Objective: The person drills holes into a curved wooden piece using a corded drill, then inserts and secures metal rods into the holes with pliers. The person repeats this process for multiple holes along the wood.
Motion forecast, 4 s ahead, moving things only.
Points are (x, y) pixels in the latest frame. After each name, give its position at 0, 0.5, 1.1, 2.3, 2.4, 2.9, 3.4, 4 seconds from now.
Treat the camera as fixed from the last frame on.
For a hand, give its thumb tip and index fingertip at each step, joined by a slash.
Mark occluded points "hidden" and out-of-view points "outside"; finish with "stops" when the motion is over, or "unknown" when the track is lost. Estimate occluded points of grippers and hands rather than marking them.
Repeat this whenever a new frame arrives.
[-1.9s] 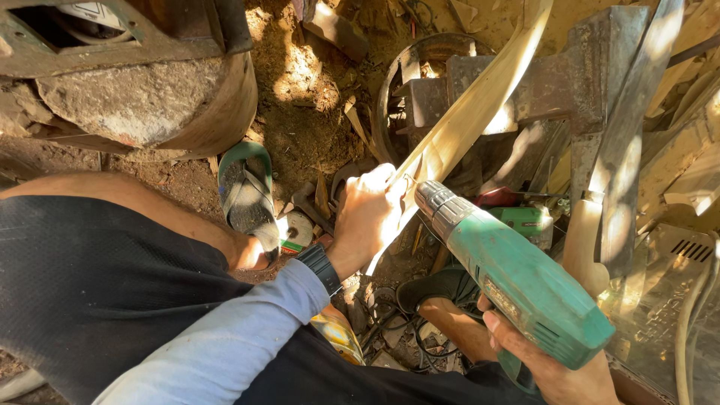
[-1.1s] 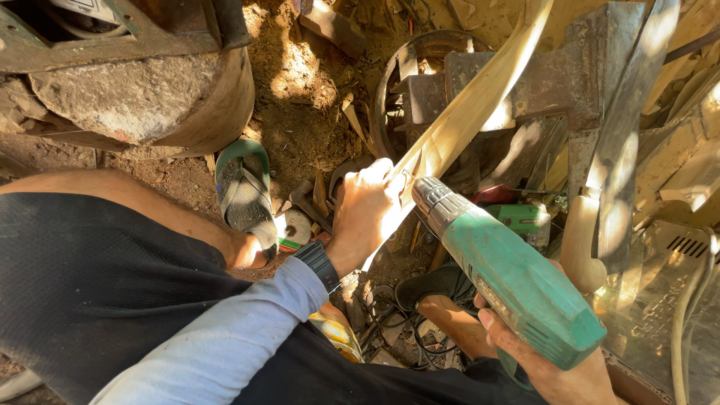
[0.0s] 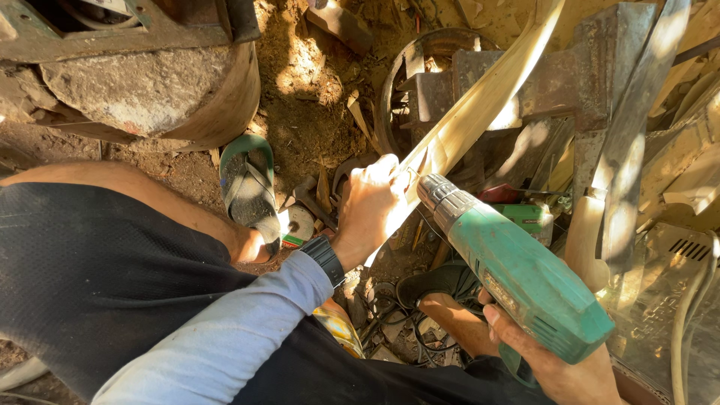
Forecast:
curved wooden sheath: (468, 121) (473, 119) (475, 116) (462, 128) (458, 126) (435, 87) (472, 98) (478, 98)
green corded drill: (518, 270) (515, 270) (518, 265) (533, 281) (576, 277) (540, 135) (534, 116) (548, 114)
left hand: (398, 202)/(400, 185) (393, 201)/(397, 178) (393, 178)/(393, 173) (389, 204)/(382, 207) (384, 191)/(380, 195) (400, 162)/(388, 118) (406, 157)/(418, 123) (421, 145)/(421, 134)
right hand: (488, 299)/(496, 273) (495, 291)/(503, 268) (494, 300)/(498, 280) (480, 291)/(494, 270) (489, 281)/(509, 249) (506, 189)/(541, 135) (516, 168)/(538, 110) (406, 223)/(411, 210)

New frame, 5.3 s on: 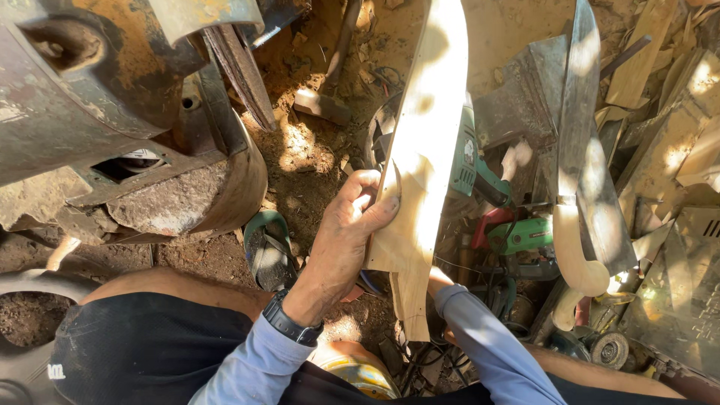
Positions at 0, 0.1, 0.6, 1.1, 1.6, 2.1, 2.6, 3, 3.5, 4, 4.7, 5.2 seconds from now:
curved wooden sheath: (425, 146) (423, 149) (417, 153) (474, 142) (484, 148) (479, 151) (476, 148) (475, 147) (483, 144) (495, 144) (509, 155) (524, 164)
thin metal wire rod: (464, 268) (464, 268) (492, 334) (512, 361) (525, 386) (536, 399) outside outside outside outside (494, 275) (491, 272)
left hand: (396, 198)/(396, 185) (396, 200)/(394, 187) (395, 205)/(389, 179) (439, 242)/(418, 185) (424, 223)/(428, 193) (414, 221)/(427, 191) (425, 221)/(438, 182) (431, 226)/(424, 179) (429, 224)/(439, 180) (447, 245)/(426, 215) (451, 256)/(436, 212) (457, 264)/(449, 226)
right hand: (371, 224)/(367, 209) (372, 217)/(369, 196) (425, 240)/(423, 231) (481, 242)/(468, 246) (481, 246)/(479, 240) (481, 242)/(488, 234) (424, 298)/(463, 238) (429, 300)/(467, 254) (425, 301)/(460, 251) (471, 284)/(465, 259) (474, 265)/(483, 258) (469, 265)/(478, 257)

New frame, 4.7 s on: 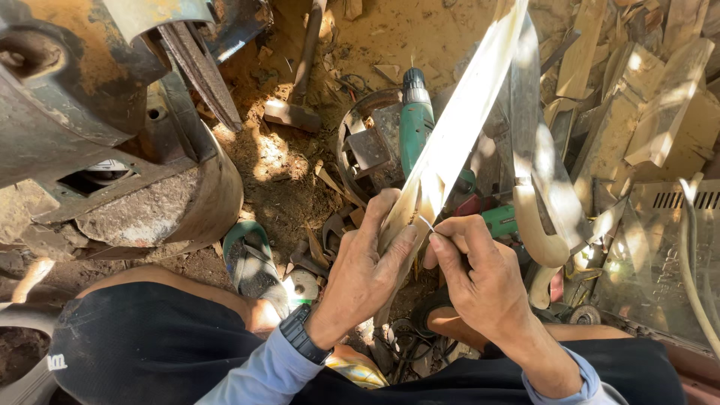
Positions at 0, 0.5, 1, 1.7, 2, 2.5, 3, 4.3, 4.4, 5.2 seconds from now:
curved wooden sheath: (456, 135) (469, 142) (472, 150) (478, 155) (470, 155) (474, 156) (474, 169) (476, 165) (478, 162) (481, 177)
thin metal wire rod: (431, 227) (427, 227) (424, 232) (426, 234) (426, 235) (420, 238) (529, 261) (417, 245) (419, 247) (421, 258)
left hand: (413, 232)/(397, 195) (419, 239)/(410, 207) (415, 239)/(416, 214) (410, 245)/(411, 214) (410, 240)/(408, 213) (405, 248)/(406, 222) (397, 260)/(402, 228) (396, 276)/(403, 234) (399, 275)/(404, 232) (396, 284)/(411, 230)
right hand: (436, 240)/(443, 233) (431, 240)/(439, 233) (430, 242)/(431, 242) (432, 244)/(426, 232) (433, 247)/(434, 231) (423, 250)/(420, 246) (421, 258)/(419, 246) (420, 255)/(414, 257) (423, 257)/(416, 259) (429, 266)/(418, 266)

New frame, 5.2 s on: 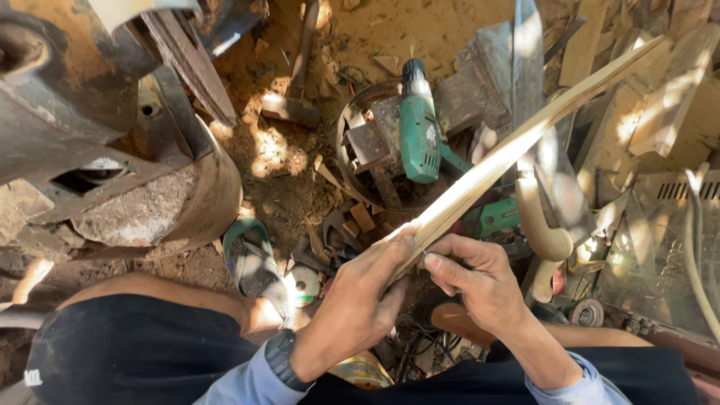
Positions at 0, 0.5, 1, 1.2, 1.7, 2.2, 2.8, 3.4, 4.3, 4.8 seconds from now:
curved wooden sheath: (489, 169) (451, 152) (408, 102) (396, 96) (289, 144) (274, 181) (280, 199) (306, 193) stops
thin metal wire rod: (425, 253) (442, 233) (462, 191) (490, 182) (506, 94) (448, 43) (452, 60) (473, 85) (473, 96) (411, 95)
blue-handled cutting pliers: hidden hidden (355, 264) (365, 268) (383, 276) (476, 267) (456, 261) (439, 263) (437, 260) (437, 257)
left hand: (400, 281)/(415, 226) (424, 294)/(414, 237) (422, 149)/(386, 98) (420, 165)/(399, 106) (392, 178)/(385, 167) (355, 176)/(363, 164) (366, 188)/(375, 177) (371, 192)/(380, 172) stops
right hand: (434, 261)/(423, 261) (433, 264)/(427, 264) (392, 287)/(401, 281) (356, 255)/(359, 248) (394, 262)/(383, 256) (560, 265)/(459, 261) (469, 275)/(437, 276) (473, 266)/(443, 285) (470, 260)/(445, 286) (473, 252)/(418, 270)

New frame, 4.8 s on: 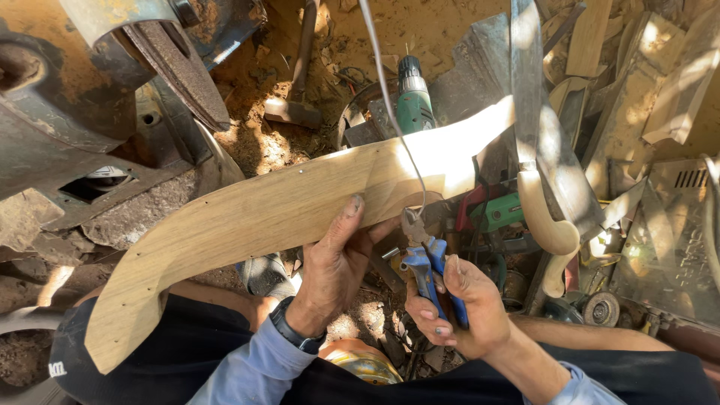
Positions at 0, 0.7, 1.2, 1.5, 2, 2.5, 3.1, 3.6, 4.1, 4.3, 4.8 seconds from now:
curved wooden sheath: (298, 206) (268, 116) (372, 187) (372, 189) (385, 203) (388, 195) stops
green corded drill: (414, 109) (414, 109) (416, 139) (408, 151) (351, 244) (374, 212) (365, 221) (363, 216) (394, 198) (394, 199) (381, 199)
blue-handled cutting pliers: (426, 263) (383, 273) hidden hidden hidden hidden hidden hidden hidden hidden hidden
left hand: (351, 208)/(363, 183) (350, 197)/(321, 160) (366, 187)/(354, 149) (369, 190)/(350, 165) (379, 211)/(370, 191) (383, 212)/(376, 200) (374, 216)/(375, 195) (377, 214)/(373, 197) (383, 209)/(374, 194) stops
right hand: (461, 257)/(410, 277) (399, 287)/(413, 278) (428, 183)/(441, 120) (436, 168)/(440, 132) (473, 266)/(469, 243) (476, 260)/(472, 237) (476, 260)/(472, 234) (473, 261)/(469, 237) (471, 259)/(471, 243) (472, 260)/(471, 242) (476, 257)/(472, 236)

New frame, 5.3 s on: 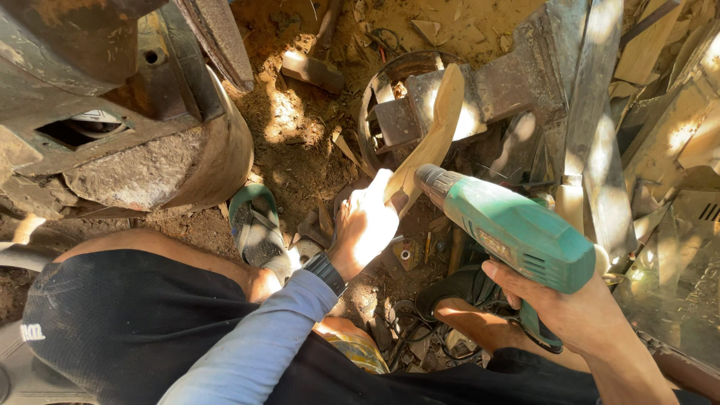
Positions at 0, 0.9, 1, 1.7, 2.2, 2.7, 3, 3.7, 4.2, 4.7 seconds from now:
curved wooden sheath: (407, 178) (404, 183) (401, 192) (395, 205) (396, 196) (394, 206) (396, 208) (391, 147) stops
green corded drill: (512, 228) (536, 235) (549, 229) (541, 218) (531, 213) (531, 216) (507, 224) (507, 266) (511, 268) (491, 270)
left hand: (393, 197)/(389, 167) (397, 200)/(385, 175) (400, 203)/(385, 169) (396, 216)/(382, 196) (394, 211)/(384, 205) (399, 211)/(373, 186) (404, 200)/(390, 183) (391, 168)/(378, 144) (398, 163)/(389, 138) (382, 174)/(380, 152)
right hand: (489, 269)/(495, 260) (509, 278)/(507, 233) (522, 275)/(521, 234) (519, 261)/(518, 223) (511, 258)/(507, 224) (511, 253)/(509, 233) (484, 264)/(495, 258) (475, 318)/(484, 285) (476, 320)/(472, 304) (471, 306)/(468, 288)

